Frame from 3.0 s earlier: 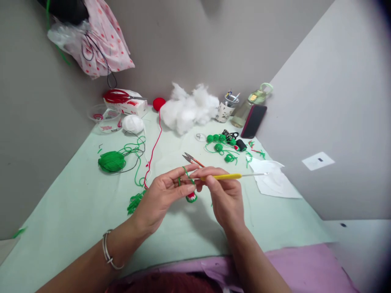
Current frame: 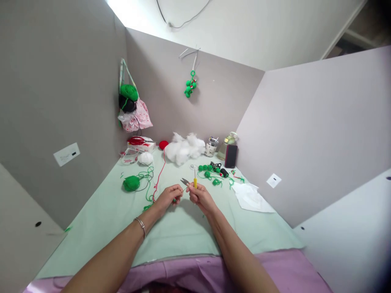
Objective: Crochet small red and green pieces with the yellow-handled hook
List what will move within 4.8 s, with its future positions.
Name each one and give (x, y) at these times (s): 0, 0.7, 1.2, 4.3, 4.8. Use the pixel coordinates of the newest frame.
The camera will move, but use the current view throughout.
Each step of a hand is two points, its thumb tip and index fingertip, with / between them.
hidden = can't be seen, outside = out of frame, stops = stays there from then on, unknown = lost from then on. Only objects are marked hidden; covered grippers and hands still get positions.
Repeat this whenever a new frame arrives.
yellow-handled crochet hook: (195, 183) (200, 181) (194, 183) (165, 186) (200, 179)
small green, red and white crocheted piece: hidden (181, 189) (184, 190) (211, 180) (211, 180)
red yarn end with small red crochet piece: (155, 192) (155, 192) (155, 192) (158, 192) (191, 191)
right hand: (187, 185)/(183, 185) (194, 179)/(188, 177) (184, 185)/(184, 189) (153, 188)/(157, 191) (189, 179)/(189, 185)

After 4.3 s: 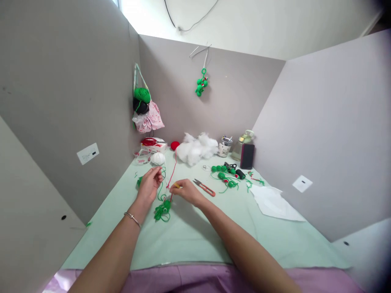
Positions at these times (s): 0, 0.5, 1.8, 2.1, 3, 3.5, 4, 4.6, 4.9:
yellow-handled crochet hook: (177, 186) (214, 179) (220, 177) (212, 180) (226, 181) (226, 181) (216, 184) (201, 191) (203, 190)
loose tangle of green yarn: (162, 211) (168, 208) (204, 172) (198, 178) (205, 206) (206, 207) (191, 206) (179, 202) (179, 202)
red yarn end with small red crochet piece: (170, 191) (207, 191) (204, 195) (204, 195) (204, 195) (204, 195) (204, 195) (197, 196) (199, 193)
left hand: (161, 164)/(162, 162) (183, 183)/(182, 175) (135, 162)/(133, 160) (156, 167)/(152, 162) (131, 162)/(128, 160) (197, 214)/(193, 214) (135, 166)/(133, 171) (181, 183)/(181, 180) (193, 196)/(193, 196)
right hand: (166, 188)/(169, 191) (202, 179)/(203, 186) (210, 174)/(212, 180) (203, 178)/(204, 184) (217, 179)/(220, 186) (216, 179)/(219, 186) (207, 179)/(208, 191) (196, 194)/(197, 193) (201, 192)/(199, 196)

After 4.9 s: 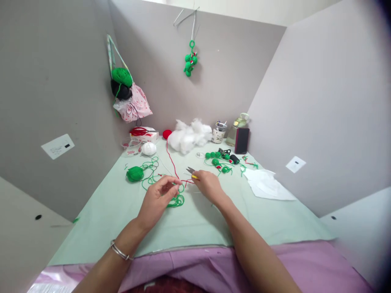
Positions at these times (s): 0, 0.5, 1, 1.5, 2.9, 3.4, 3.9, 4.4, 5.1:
yellow-handled crochet hook: (195, 177) (212, 182) (206, 206) (211, 199) (207, 209) (205, 203) (202, 202) (200, 203) (218, 211)
red yarn end with small red crochet piece: (185, 181) (184, 181) (175, 184) (181, 208) (181, 202) (181, 200) (180, 203) (180, 202) (175, 201)
left hand: (180, 185)/(182, 185) (187, 172)/(193, 181) (182, 184)/(186, 183) (182, 206)/(183, 205) (182, 206)/(182, 208) (184, 207)/(185, 210) (183, 206)/(183, 208) (182, 206)/(183, 205) (178, 201)/(178, 209)
right hand: (193, 180)/(191, 184) (189, 183)/(190, 187) (192, 193)/(183, 210) (196, 192)/(193, 198) (181, 206)/(182, 210) (184, 199)/(185, 206) (185, 199)/(187, 206) (185, 199)/(185, 206) (221, 193)/(198, 212)

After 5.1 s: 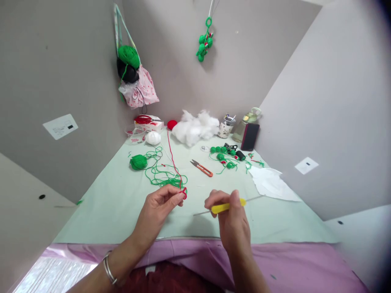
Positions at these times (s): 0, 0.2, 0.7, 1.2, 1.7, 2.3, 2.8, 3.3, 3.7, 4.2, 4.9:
yellow-handled crochet hook: (227, 207) (231, 219) (205, 237) (208, 240) (207, 243) (217, 197) (220, 198) (221, 205) (229, 212) (210, 238) (230, 207)
red yarn end with small red crochet piece: (185, 194) (186, 195) (188, 196) (190, 195) (190, 197) (188, 201) (195, 201) (193, 211) (194, 204) (189, 198) (186, 194)
left hand: (184, 193)/(183, 201) (186, 193)/(185, 203) (188, 194)/(186, 204) (190, 196)/(189, 202) (190, 196)/(187, 206) (188, 196)/(186, 208) (191, 207)/(186, 213) (157, 155)/(185, 179) (194, 197)/(201, 187) (195, 198)/(194, 179) (191, 194)/(190, 176)
right hand: (231, 188)/(204, 206) (213, 206)/(201, 211) (199, 212)/(189, 202) (197, 213)/(188, 206) (196, 214)/(188, 208) (209, 194)/(199, 197) (209, 195)/(200, 196) (206, 204)/(197, 205) (207, 205)/(198, 203) (198, 210)/(190, 200) (209, 200)/(201, 198)

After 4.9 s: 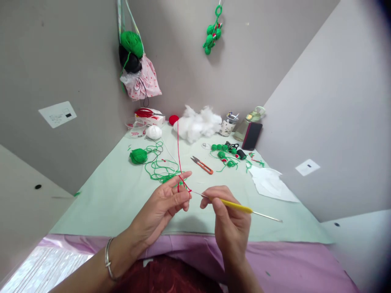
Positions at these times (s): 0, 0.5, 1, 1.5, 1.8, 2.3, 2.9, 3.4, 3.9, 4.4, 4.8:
yellow-handled crochet hook: (234, 206) (213, 229) (227, 199) (231, 203) (232, 218) (234, 201) (222, 217) (231, 198) (231, 201) (237, 196) (232, 205)
red yarn end with small red crochet piece: (189, 190) (192, 191) (194, 193) (193, 191) (193, 195) (192, 194) (192, 196) (190, 196) (192, 195) (190, 191) (195, 195)
left hand: (194, 191)/(192, 172) (198, 193)/(191, 169) (197, 194)/(194, 172) (195, 190)/(194, 175) (193, 191)/(192, 175) (195, 193)/(196, 178) (196, 194)/(197, 179) (194, 195)/(197, 183) (196, 193)/(197, 182) (192, 189)/(193, 179) (196, 192)/(197, 180)
right hand: (212, 197)/(204, 195) (200, 202)/(192, 196) (207, 192)/(198, 192) (208, 195)/(199, 193) (206, 205)/(195, 201) (212, 196)/(201, 197) (201, 202)/(192, 194) (215, 193)/(205, 195) (209, 194)/(200, 194) (217, 191)/(207, 193) (208, 195)/(199, 193)

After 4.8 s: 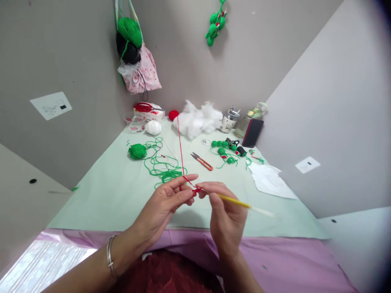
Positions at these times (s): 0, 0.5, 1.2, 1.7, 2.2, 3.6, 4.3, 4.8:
yellow-handled crochet hook: (233, 201) (202, 228) (230, 201) (238, 211) (227, 224) (232, 196) (239, 195) (234, 193)
red yarn end with small red crochet piece: (195, 191) (192, 190) (199, 195) (197, 215) (195, 198) (194, 194) (190, 189) (192, 194)
left hand: (196, 188)/(198, 176) (193, 188)/(194, 174) (202, 197)/(202, 179) (200, 222)/(204, 191) (198, 195)/(200, 176) (196, 193)/(197, 179) (193, 186)/(193, 173) (193, 187)/(195, 175)
right hand: (209, 192)/(200, 189) (197, 203)/(186, 195) (208, 191)/(198, 191) (216, 213)/(204, 213) (200, 203)/(193, 196) (211, 191)/(202, 192) (215, 191)/(205, 191) (215, 191)/(204, 192)

